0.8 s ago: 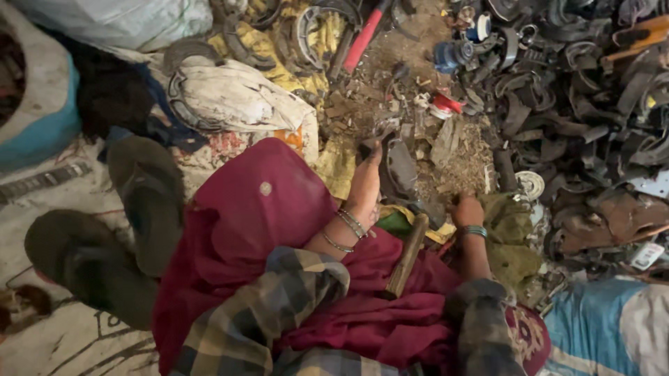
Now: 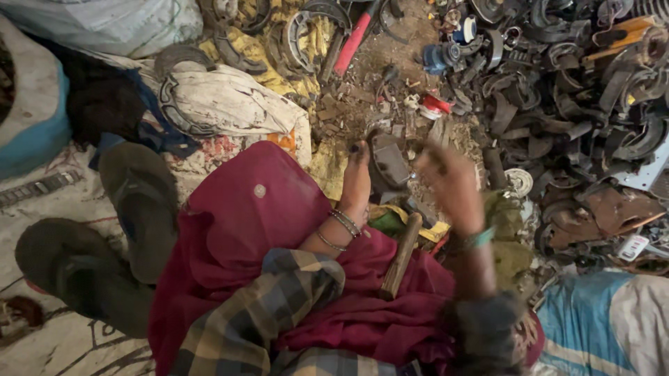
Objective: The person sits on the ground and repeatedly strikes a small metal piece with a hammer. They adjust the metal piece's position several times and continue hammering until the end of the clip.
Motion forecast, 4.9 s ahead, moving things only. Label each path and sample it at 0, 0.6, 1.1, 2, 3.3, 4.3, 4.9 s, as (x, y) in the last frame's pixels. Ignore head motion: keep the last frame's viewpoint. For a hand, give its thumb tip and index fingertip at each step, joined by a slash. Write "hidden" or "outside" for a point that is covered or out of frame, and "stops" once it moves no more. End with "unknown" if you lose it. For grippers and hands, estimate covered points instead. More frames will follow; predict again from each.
dark curved brake shoe piece: (370, 144) (471, 195) hidden hidden hidden hidden hidden
silver curved brake shoe: (175, 110) (175, 110) (175, 110) (175, 110) (155, 78) (355, 84) (346, 94)
gray metal anvil block: (390, 163) (390, 163) (390, 163) (390, 163) (390, 163) (390, 163) (374, 145)
left hand: (360, 150)/(371, 156) (408, 171)/(410, 183) (366, 162)/(360, 166) (392, 165)/(381, 153) (155, 99)/(126, 87) (354, 96)/(332, 83) (359, 103)/(339, 91)
right hand: (430, 156)/(427, 136) (468, 239)/(479, 212) outside (423, 249)/(422, 228) (409, 253)/(410, 238) (435, 233)/(436, 229) (367, 163)/(385, 130)

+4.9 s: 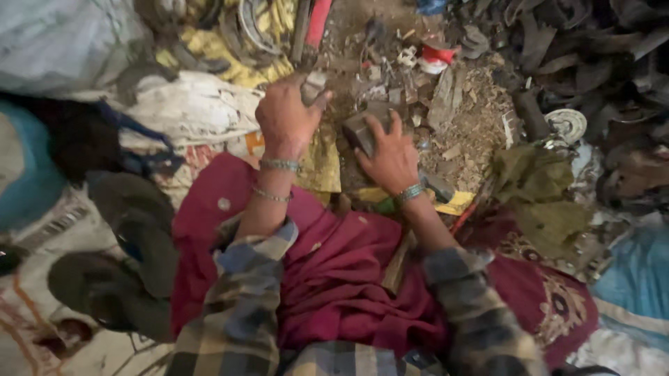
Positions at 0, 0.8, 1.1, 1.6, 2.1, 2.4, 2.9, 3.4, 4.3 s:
silver curved brake shoe: (310, 87) (318, 85) (316, 89) (326, 94) (334, 96) (332, 93) (290, 87) stops
gray metal anvil block: (367, 127) (381, 120) (389, 119) (387, 118) (385, 126) (384, 126) (405, 128) stops
olive green cloth: (539, 198) (539, 198) (539, 198) (539, 198) (539, 198) (539, 198) (539, 198) (539, 198) (588, 175)
left hand: (331, 93)/(307, 82) (333, 95)/(304, 82) (331, 100)/(305, 87) (332, 106)/(312, 84) (323, 110)/(315, 105) (308, 100)/(310, 104) (263, 76)/(258, 77) (255, 66)/(251, 64) (292, 41)/(290, 32)
right hand: (357, 152)/(370, 113) (372, 115)/(393, 83) (381, 118)/(383, 82) (383, 117)/(403, 87) (373, 136)/(392, 98) (369, 148)/(389, 106) (441, 221)/(465, 196) (487, 214)/(503, 201) (596, 196)/(615, 203)

